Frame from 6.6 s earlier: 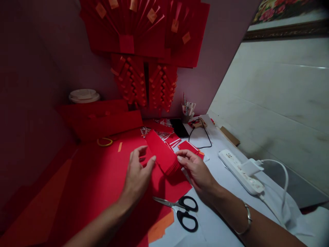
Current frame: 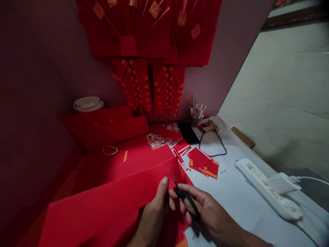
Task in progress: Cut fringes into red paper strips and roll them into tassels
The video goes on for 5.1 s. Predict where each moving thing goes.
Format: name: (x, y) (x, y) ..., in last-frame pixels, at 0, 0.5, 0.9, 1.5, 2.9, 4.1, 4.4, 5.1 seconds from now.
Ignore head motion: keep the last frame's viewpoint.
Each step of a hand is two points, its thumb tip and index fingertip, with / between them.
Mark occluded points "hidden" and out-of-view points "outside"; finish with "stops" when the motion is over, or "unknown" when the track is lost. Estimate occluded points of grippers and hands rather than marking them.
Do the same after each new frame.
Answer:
long red paper strip: (116, 201) (116, 200) (107, 198) (105, 201) (107, 203) (111, 204) (110, 204) (112, 205)
black-handled scissors: (181, 194) (182, 193) (182, 197) (181, 199) (179, 201) (181, 199) stops
left hand: (168, 179)/(172, 208) (166, 176)/(172, 207) (156, 169)/(159, 194) (157, 169)/(161, 193) (158, 169)/(167, 195) (162, 172)/(168, 198) (160, 173)/(166, 198) (164, 175)/(169, 203)
right hand: (180, 196)/(171, 192) (181, 197)/(172, 190) (181, 206)/(173, 194) (180, 206)/(172, 195) (177, 209)/(171, 193) (177, 204)/(173, 193) stops

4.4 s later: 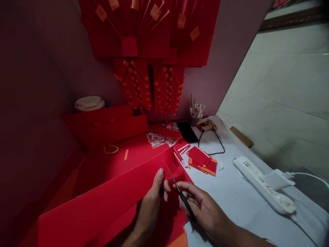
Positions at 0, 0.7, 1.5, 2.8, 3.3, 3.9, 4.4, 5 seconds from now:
left hand: (160, 170)/(166, 193) (164, 172)/(169, 198) (165, 173)/(170, 200) (166, 172)/(170, 200) (162, 170)/(161, 196) (155, 166)/(161, 190) (157, 166)/(166, 189) (157, 166)/(170, 189)
right hand: (177, 200)/(173, 189) (176, 200)/(172, 187) (176, 197)/(171, 187) (178, 197)/(171, 186) (180, 197)/(173, 186) (177, 209)/(170, 193) stops

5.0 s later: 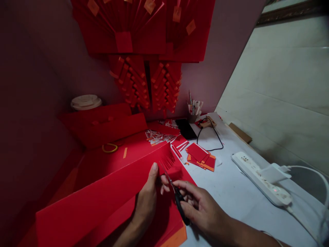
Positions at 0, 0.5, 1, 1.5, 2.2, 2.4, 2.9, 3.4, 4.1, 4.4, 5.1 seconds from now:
long red paper strip: (108, 192) (108, 193) (107, 194) (108, 199) (108, 198) (109, 199) (110, 200) (112, 200) (113, 200) (113, 201) (120, 188)
black-handled scissors: (176, 193) (176, 192) (176, 192) (178, 191) (179, 191) (179, 191) (179, 190) (180, 190) (180, 190) stops
left hand: (156, 163)/(168, 185) (156, 164)/(168, 185) (156, 164)/(168, 185) (159, 166)/(170, 189) (158, 166)/(170, 188) (161, 167)/(171, 191) (162, 169)/(171, 193) (164, 169)/(173, 196) (163, 168)/(173, 196) (164, 168)/(174, 197) (160, 171)/(166, 181)
right hand: (176, 204)/(169, 184) (175, 202)/(169, 184) (175, 200)/(168, 185) (175, 197)/(169, 186) (175, 196)/(169, 186) (175, 195)/(170, 183) (177, 193)/(170, 183) (177, 194)/(169, 182) (176, 194)/(170, 181) (176, 194)/(170, 181) (178, 191)/(172, 180)

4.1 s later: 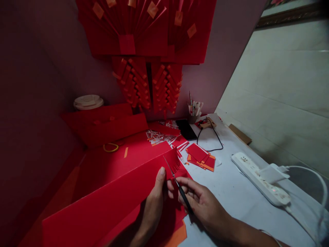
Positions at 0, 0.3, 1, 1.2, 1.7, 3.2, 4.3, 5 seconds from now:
long red paper strip: (114, 198) (115, 198) (121, 186) (134, 177) (116, 178) (114, 186) (115, 185) (117, 189)
left hand: (163, 167)/(173, 194) (165, 167)/(174, 196) (160, 170)/(167, 180) (160, 166)/(163, 185) (155, 161)/(157, 183) (156, 162)/(161, 185) (156, 163)/(162, 185) (161, 166)/(165, 190)
right hand: (176, 192)/(170, 180) (176, 192)/(170, 180) (178, 190)/(172, 179) (178, 188)/(174, 177) (177, 192)/(171, 184) (176, 193)/(173, 186) (175, 195)/(171, 184) (176, 193)/(172, 182)

